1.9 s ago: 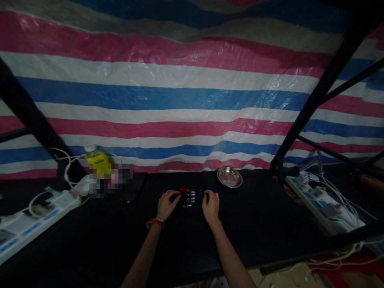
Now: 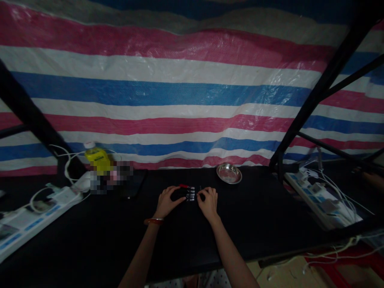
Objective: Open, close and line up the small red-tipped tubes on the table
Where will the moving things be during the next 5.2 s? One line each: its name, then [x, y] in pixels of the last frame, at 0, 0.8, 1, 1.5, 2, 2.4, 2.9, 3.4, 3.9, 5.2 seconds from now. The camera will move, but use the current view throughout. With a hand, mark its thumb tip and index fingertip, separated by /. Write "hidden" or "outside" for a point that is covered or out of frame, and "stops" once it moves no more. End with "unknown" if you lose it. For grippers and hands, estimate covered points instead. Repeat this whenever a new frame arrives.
red marker tube: [185, 186] [185, 186] [185, 186] [185, 186] [185, 186] [185, 187] [187, 183] [192, 188] [193, 182] [185, 187]
left hand: [183, 198]/[180, 188] [182, 195]/[180, 188] [181, 193]/[180, 188] [179, 192]/[179, 189] [177, 190]/[178, 188] [177, 190]/[177, 188] [175, 188]/[176, 187] [187, 182]/[186, 176] [188, 179]/[187, 177] [180, 187]/[181, 185]
right hand: [199, 195]/[198, 194] [198, 194]/[198, 193] [201, 195]/[196, 191] [203, 196]/[194, 192] [200, 190]/[193, 184] [195, 186]/[190, 185] [192, 183]/[191, 183] [194, 190]/[192, 192] [200, 189]/[199, 187] [204, 193]/[201, 189]

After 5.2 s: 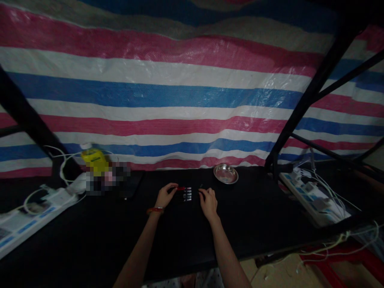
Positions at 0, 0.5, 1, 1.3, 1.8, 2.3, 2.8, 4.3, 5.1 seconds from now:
left hand: [178, 188]/[179, 186] [177, 188]/[179, 186] [165, 181]/[168, 182] [175, 186]/[177, 184] [175, 187]/[180, 188] [175, 186]/[179, 187] [177, 188]/[178, 187] [197, 195]/[203, 196] [200, 197]/[205, 195]
right hand: [202, 193]/[198, 190] [205, 191]/[204, 185] [223, 187]/[217, 184] [212, 182]/[209, 182] [212, 182]/[207, 183] [211, 182]/[207, 183] [212, 182]/[208, 184] [208, 205]/[206, 202] [210, 206]/[208, 205]

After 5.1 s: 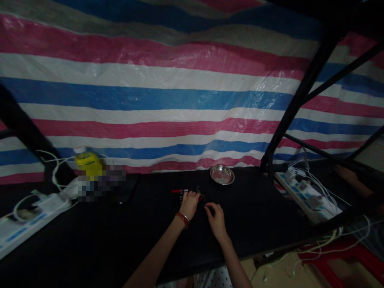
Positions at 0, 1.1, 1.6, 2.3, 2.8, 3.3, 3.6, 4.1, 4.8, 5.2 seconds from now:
black marker tube: [180, 202] [180, 202] [179, 205] [179, 204] [190, 205] [192, 203] [191, 198] [182, 197] [176, 206] [177, 205]
small black cap: hidden [207, 202] [211, 198] [203, 195] [201, 188] hidden hidden hidden hidden hidden
left hand: [196, 199]/[202, 197] [178, 207]/[178, 201] [174, 211]/[174, 206] [177, 213]/[177, 210] [185, 215]/[186, 212] [190, 208]/[191, 206] [188, 206]/[188, 204] [174, 203]/[173, 200] [170, 206]/[170, 206] [169, 206]/[169, 206]
right hand: [206, 207]/[204, 207] [208, 201]/[206, 202] [213, 199]/[209, 200] [206, 195]/[206, 195] [204, 186]/[203, 184] [198, 189]/[194, 186] [196, 187]/[195, 180] [194, 196]/[194, 191] [186, 205]/[185, 203] [187, 204]/[186, 201]

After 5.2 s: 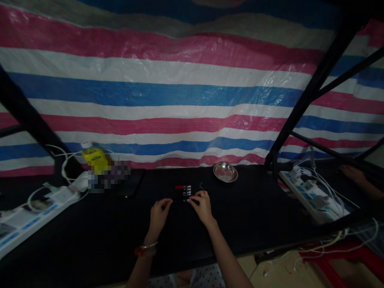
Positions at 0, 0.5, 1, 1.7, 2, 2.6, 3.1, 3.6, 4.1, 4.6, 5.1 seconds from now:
small black cap: hidden hidden hidden [211, 194] [198, 188] [192, 189] [191, 188] [193, 192] [189, 197] [199, 185] [199, 185]
left hand: [173, 201]/[173, 201] [191, 198]/[194, 195] [203, 192]/[206, 193] [200, 188]/[203, 189] [191, 192]/[192, 188] [187, 196]/[187, 191] [190, 195]/[192, 191] [168, 198]/[168, 194] [173, 200]/[173, 194] [176, 189]/[172, 184] [181, 192]/[179, 189]
right hand: [190, 200]/[189, 197] [209, 197]/[209, 194] [208, 198]/[208, 199] [214, 192]/[213, 193] [205, 188]/[206, 187] [196, 188]/[196, 186] [192, 191]/[193, 186] [194, 193]/[196, 193] [190, 195]/[191, 195] [199, 187]/[199, 180] [202, 185]/[204, 176]

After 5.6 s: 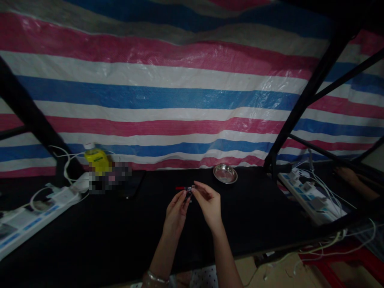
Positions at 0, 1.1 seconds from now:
right hand: [193, 189]/[194, 182] [200, 186]/[202, 186]

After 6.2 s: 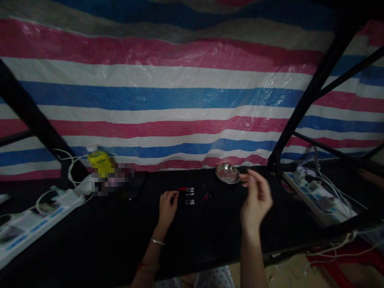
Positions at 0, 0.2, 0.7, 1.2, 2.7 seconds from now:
left hand: [177, 195]/[179, 193] [197, 195]/[201, 194] [204, 187]/[209, 186] [201, 187]/[205, 183] [192, 201]/[191, 197]
right hand: [241, 182]/[241, 174] [217, 189]/[214, 185] [214, 194]/[211, 190] [212, 195]/[211, 193] [198, 196]/[198, 198]

